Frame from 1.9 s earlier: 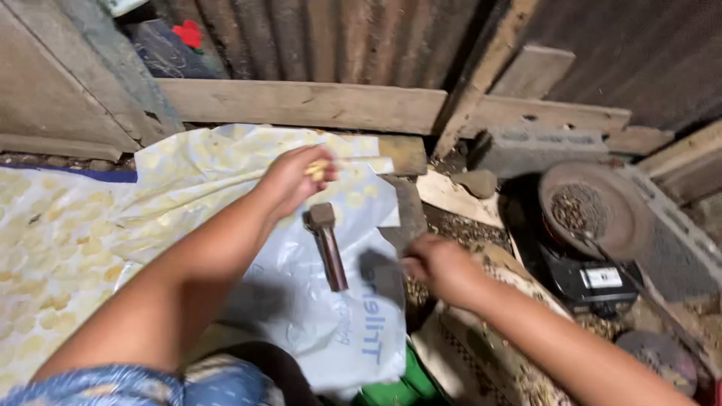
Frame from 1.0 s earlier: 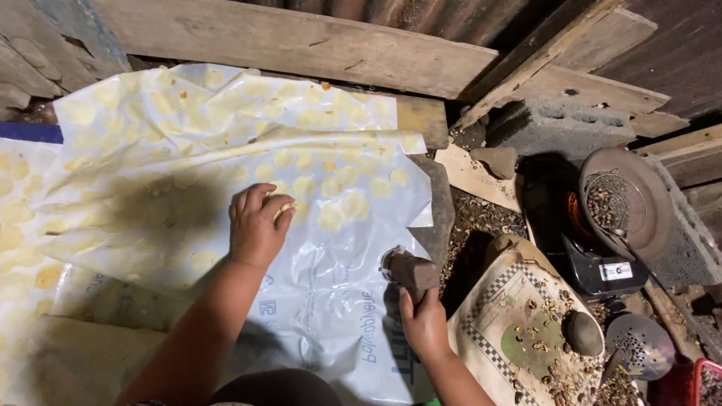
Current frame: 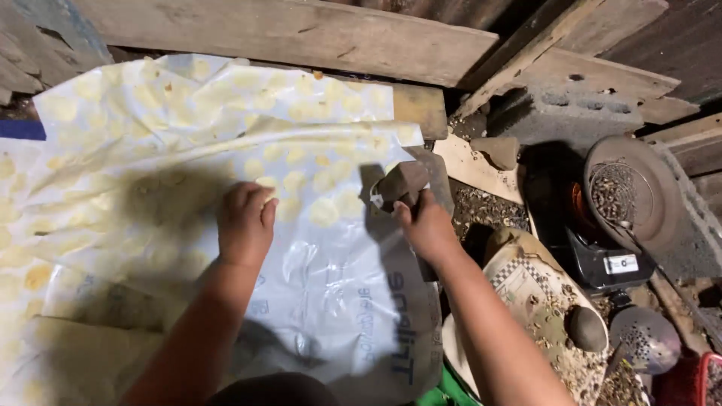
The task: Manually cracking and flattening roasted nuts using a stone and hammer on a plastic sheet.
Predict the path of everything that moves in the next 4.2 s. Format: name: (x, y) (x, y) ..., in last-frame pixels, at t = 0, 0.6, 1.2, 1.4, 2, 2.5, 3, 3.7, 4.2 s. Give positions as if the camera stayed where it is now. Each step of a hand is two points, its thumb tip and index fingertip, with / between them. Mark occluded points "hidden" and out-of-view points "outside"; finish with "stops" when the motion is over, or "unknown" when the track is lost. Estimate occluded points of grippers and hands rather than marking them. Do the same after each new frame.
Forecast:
hammer with brown handle: (408, 201) (446, 187) (392, 219) (392, 219) (397, 209) (432, 229) (399, 216) (370, 230) (401, 228)
left hand: (277, 204)/(269, 192) (363, 214)/(375, 203) (212, 180)/(216, 165) (231, 166)/(224, 161) (329, 236)/(340, 226) (350, 232)/(341, 233) (346, 271)/(324, 216) (267, 203)/(266, 195) (346, 236)/(347, 220)
right hand: (397, 210)/(413, 207) (425, 202)/(445, 201) (384, 228)/(410, 218) (385, 228)/(410, 216) (390, 211)/(410, 204) (416, 235)/(424, 225) (382, 230)/(402, 219) (366, 237)/(392, 222) (389, 241)/(411, 236)

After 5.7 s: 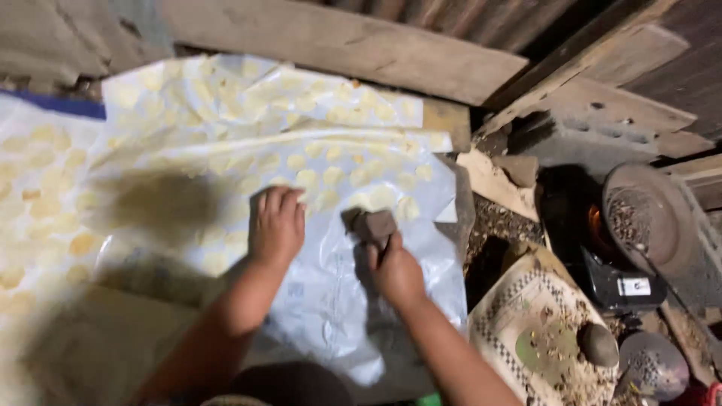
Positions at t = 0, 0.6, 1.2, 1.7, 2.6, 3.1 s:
hammer with brown handle: (378, 235) (404, 220) (381, 223) (381, 218) (401, 206) (361, 214)
white printed plastic sheet: (282, 209) (282, 209) (271, 204) (265, 211) stops
left hand: (303, 206)/(302, 194) (341, 232)/(349, 223) (324, 237)/(320, 225) (283, 195)/(282, 186) (330, 219)/(324, 217) (267, 205)/(271, 198)
right hand: (372, 246)/(393, 234) (391, 239)/(408, 227) (374, 238)/(394, 225) (371, 230)/(393, 223) (378, 222)/(389, 206) (352, 228)/(375, 218)

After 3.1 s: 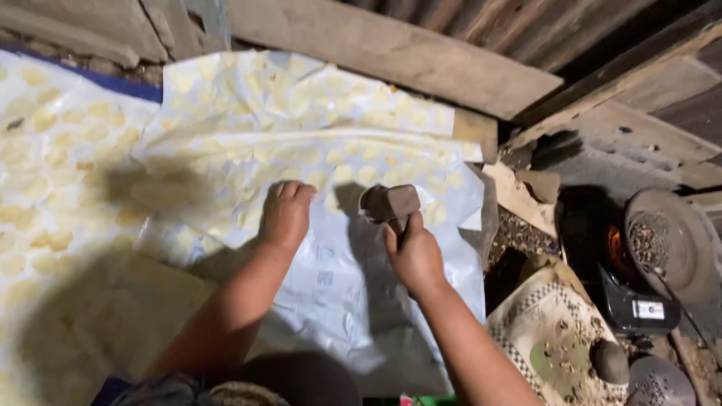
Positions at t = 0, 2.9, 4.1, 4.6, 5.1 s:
long-handled wire strainer: (679, 302) (718, 325) outside outside outside
right hand: (386, 229)/(408, 222) (675, 344)/(673, 336) (712, 329)/(713, 327) (625, 235)/(643, 241) (632, 249)/(624, 248)

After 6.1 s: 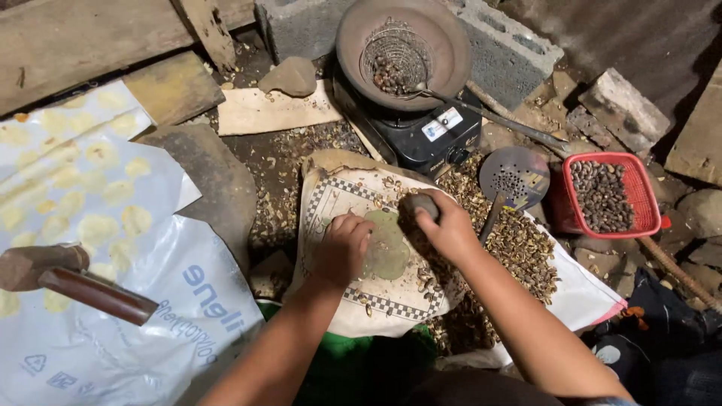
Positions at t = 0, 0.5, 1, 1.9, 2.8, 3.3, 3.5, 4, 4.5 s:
round grey stone: (422, 209) (385, 228) (391, 223) (386, 232) (397, 210) (379, 226) (390, 220) (384, 217) (376, 215)
left hand: (368, 238)/(372, 226) (364, 230)/(366, 218) (363, 228)/(364, 220) (358, 223)/(361, 209) (363, 223)/(359, 209) (363, 228)/(365, 215) (355, 228)/(360, 218) (369, 232)/(367, 220) (353, 236)/(353, 211)
right hand: (416, 216)/(423, 192) (387, 242)/(390, 215) (389, 236)/(394, 211) (386, 241)/(389, 213) (392, 211)/(407, 192) (382, 239)/(385, 213) (389, 226)/(396, 202) (380, 233)/(385, 208) (376, 226)/(382, 206)

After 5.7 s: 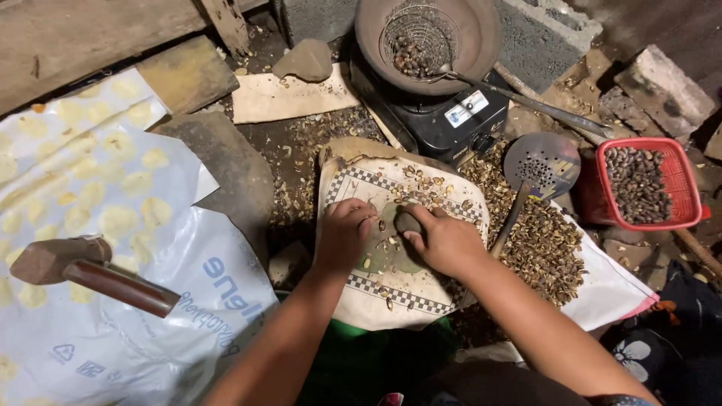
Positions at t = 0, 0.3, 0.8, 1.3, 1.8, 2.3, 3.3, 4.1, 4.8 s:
round grey stone: (408, 222) (395, 206) (400, 209) (380, 215) (391, 206) (393, 200) (390, 209) (388, 220) (374, 204)
left hand: (370, 221)/(374, 211) (382, 225)/(376, 214) (369, 218)/(370, 206) (362, 229)/(359, 211) (364, 223)/(363, 215) (377, 218)/(371, 212) (372, 220)/(368, 212) (366, 221)/(364, 213) (352, 208)/(349, 187)
right hand: (405, 236)/(407, 209) (396, 224)/(398, 198) (398, 219)/(408, 196) (380, 224)/(378, 197) (392, 213)/(398, 189) (390, 218)/(393, 192) (390, 226)/(392, 200) (390, 228)/(389, 205) (374, 216)/(374, 192)

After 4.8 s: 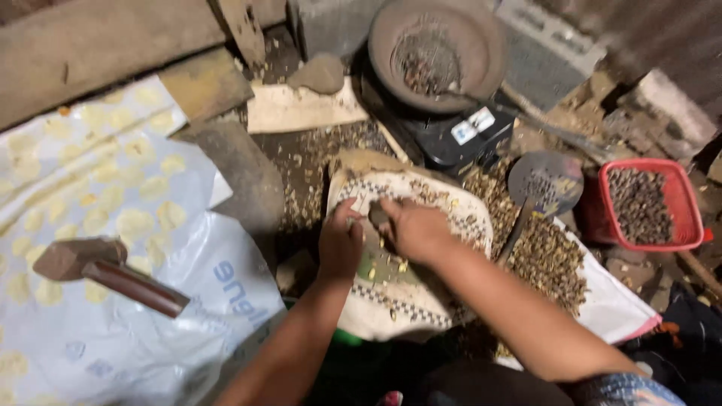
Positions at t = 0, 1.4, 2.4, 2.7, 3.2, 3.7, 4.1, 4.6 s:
round grey stone: (380, 214) (379, 207) (456, 226) (441, 243) (437, 242) (463, 242) stops
left hand: (359, 218)/(357, 198) (372, 250)/(353, 216) (426, 250)/(422, 246) (405, 275)/(382, 233) (401, 277)/(380, 233) (395, 265)/(387, 239) (392, 273)/(397, 263) (385, 293)/(392, 279)
right hand: (380, 227)/(381, 203) (378, 215)/(390, 197) (452, 234)/(469, 214) (439, 255)/(449, 235) (435, 253)/(446, 227) (422, 266)/(421, 255) (422, 266)/(421, 260) (408, 230)/(407, 228)

